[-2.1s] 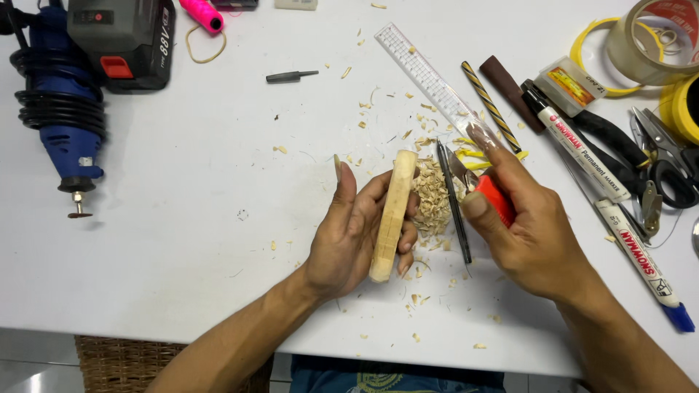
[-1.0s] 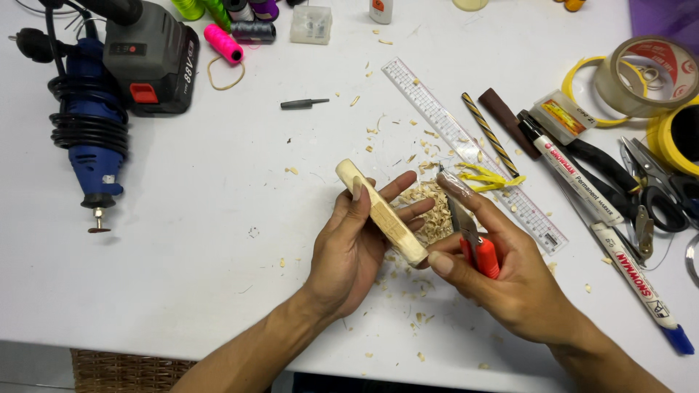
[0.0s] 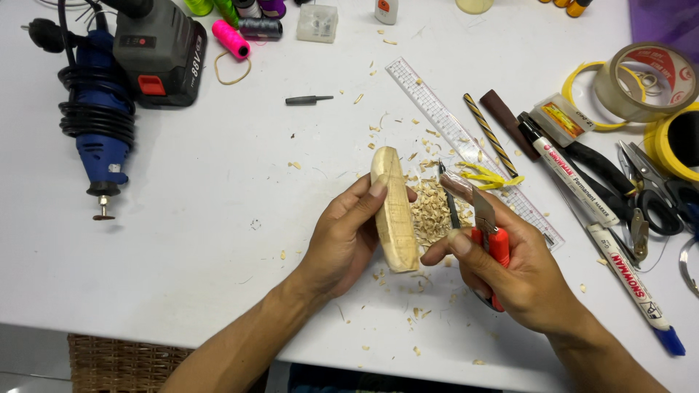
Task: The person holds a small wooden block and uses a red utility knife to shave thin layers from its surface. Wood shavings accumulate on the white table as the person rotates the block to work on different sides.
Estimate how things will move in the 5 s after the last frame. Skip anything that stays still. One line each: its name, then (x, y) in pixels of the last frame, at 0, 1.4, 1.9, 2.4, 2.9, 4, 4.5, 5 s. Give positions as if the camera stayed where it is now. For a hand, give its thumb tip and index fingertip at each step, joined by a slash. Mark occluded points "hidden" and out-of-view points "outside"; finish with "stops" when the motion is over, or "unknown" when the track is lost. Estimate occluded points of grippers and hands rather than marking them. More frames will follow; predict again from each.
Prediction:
small wooden block: (394, 212) (410, 250) (411, 253) (412, 253) (413, 252) (411, 252) (414, 256) (409, 247)
red utility knife: (494, 247) (509, 231) (507, 228) (507, 223) (508, 222) (509, 219) (516, 218) (513, 235)
left hand: (380, 186)/(401, 177) (418, 223)/(429, 217) (421, 226)/(434, 222) (422, 223)/(439, 221) (423, 225)/(435, 219) (422, 225)/(436, 219) (411, 202)/(447, 229) (425, 225)/(434, 215)
right hand: (456, 238)/(446, 178) (468, 218)/(465, 168) (462, 219)/(470, 161) (464, 215)/(474, 158) (464, 216)/(476, 156) (464, 213)/(468, 162) (471, 216)/(468, 199) (549, 208)/(486, 151)

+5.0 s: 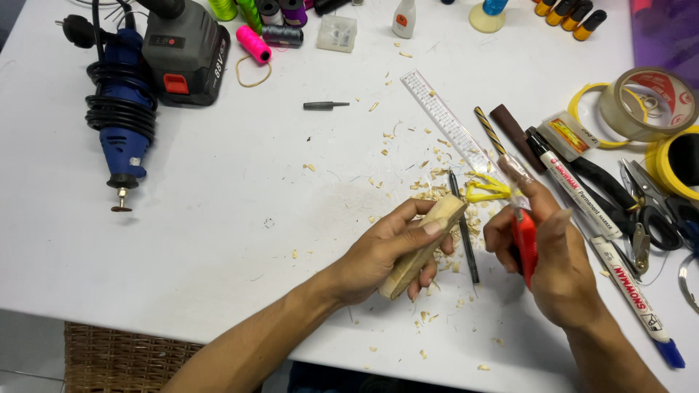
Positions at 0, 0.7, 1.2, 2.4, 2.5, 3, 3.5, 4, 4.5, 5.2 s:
small wooden block: (422, 249) (433, 226) (425, 248) (426, 226) (426, 226) (418, 229) (421, 241) (423, 241) (430, 231) (424, 227)
red utility knife: (525, 240) (486, 244) (507, 220) (479, 244) (475, 243) (475, 242) (511, 228) (496, 238) (490, 245) (479, 245)
left hand: (439, 228)/(447, 219) (446, 243)/(443, 183) (425, 235)/(459, 229) (439, 239)/(434, 186) (437, 237)/(431, 189) (435, 237)/(429, 196) (403, 205)/(455, 207) (402, 216)/(456, 207) (448, 250)/(446, 188) (443, 243)/(437, 198)
right hand: (564, 214)/(499, 160) (464, 253)/(474, 192) (502, 221)/(499, 167) (457, 248)/(465, 200) (454, 248)/(465, 210) (455, 244)/(459, 202) (496, 223)/(497, 164) (477, 240)/(481, 191) (464, 254)/(467, 196) (457, 251)/(464, 207)

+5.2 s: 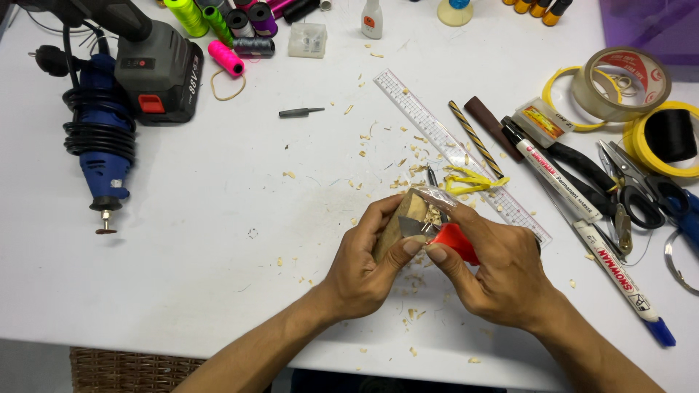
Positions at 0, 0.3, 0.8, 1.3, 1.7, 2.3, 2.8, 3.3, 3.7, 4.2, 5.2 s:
red utility knife: (455, 240) (452, 240) (448, 241) (469, 236) (461, 245) (454, 249) (449, 249) (446, 248) (449, 245) (459, 241) (462, 246)
right hand: (434, 248)/(438, 204) (431, 247)/(440, 213) (426, 244)/(429, 203) (448, 243)/(450, 198) (435, 256)/(436, 193) (429, 256)/(426, 200) (421, 251)/(422, 197) (420, 247)/(419, 198) (423, 239)/(420, 190) (435, 250)/(436, 184) (434, 259)/(429, 197)

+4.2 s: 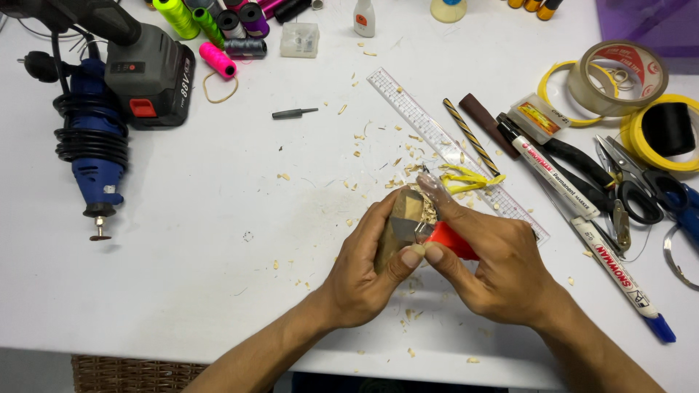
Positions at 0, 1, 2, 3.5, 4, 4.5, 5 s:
small wooden block: (398, 229) (403, 231) (387, 236) (380, 247) (379, 245) (381, 246) (372, 226)
red utility knife: (452, 241) (455, 246) (445, 248) (468, 204) (449, 242) (439, 247) (449, 237)
left hand: (415, 250)/(406, 188) (413, 254)/(404, 197) (406, 243)/(397, 208) (376, 200)/(426, 205) (376, 198)/(393, 213) (374, 194)/(400, 213) (360, 192)/(380, 198)
right hand: (429, 251)/(428, 184) (428, 259)/(421, 196) (415, 252)/(411, 202) (474, 205)/(453, 156) (430, 254)/(432, 186) (415, 262)/(426, 186) (431, 245)/(439, 176)

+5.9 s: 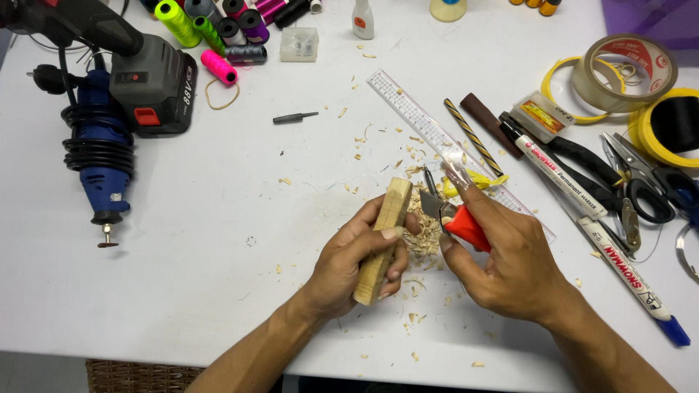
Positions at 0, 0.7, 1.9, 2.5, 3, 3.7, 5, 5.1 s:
small wooden block: (382, 242) (401, 234) (394, 227) (393, 230) stops
red utility knife: (466, 227) (443, 252) (436, 229) (456, 224) (436, 249) (434, 240) stops
left hand: (396, 233)/(411, 205) (436, 268)/(416, 191) (430, 239)/(419, 208) (417, 253)/(412, 206) (434, 268)/(412, 191) (430, 252)/(416, 212) (416, 258)/(419, 213) (416, 258)/(419, 215)
right hand: (448, 241)/(458, 185) (433, 244)/(435, 186) (431, 211)/(436, 169) (448, 200)/(447, 169) (427, 231)/(422, 198) (422, 221)/(425, 199) (442, 225)/(438, 208) (433, 221)/(437, 213)

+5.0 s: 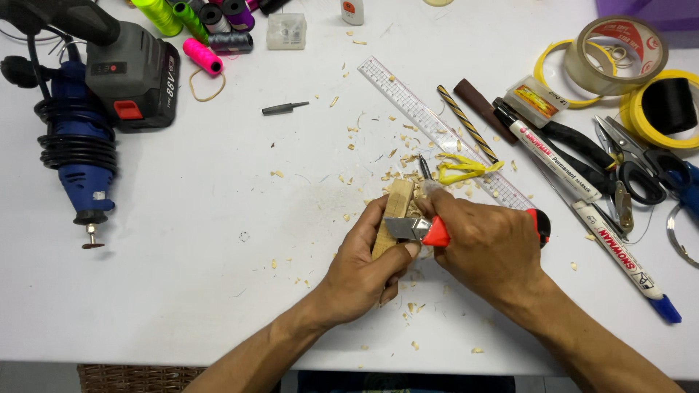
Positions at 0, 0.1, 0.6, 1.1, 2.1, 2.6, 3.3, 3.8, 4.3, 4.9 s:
red utility knife: (437, 231) (434, 231) (436, 223) (460, 212) (430, 231) (462, 200) (436, 229) (439, 233) stops
left hand: (414, 247)/(415, 202) (413, 247)/(415, 204) (409, 244)/(422, 210) (411, 246)/(409, 192) (410, 254)/(407, 195) (405, 251)/(402, 195) (406, 241)/(396, 184) (414, 256)/(387, 176) (419, 253)/(386, 174) (422, 262)/(384, 174)
right hand: (438, 213)/(434, 196) (429, 209)/(433, 201) (441, 204)/(434, 198) (449, 193)/(450, 185) (435, 217)/(431, 217) (448, 188)/(453, 184) (418, 239)/(429, 163) (415, 246)/(428, 170) (413, 255)/(430, 179) (415, 260)/(431, 168)

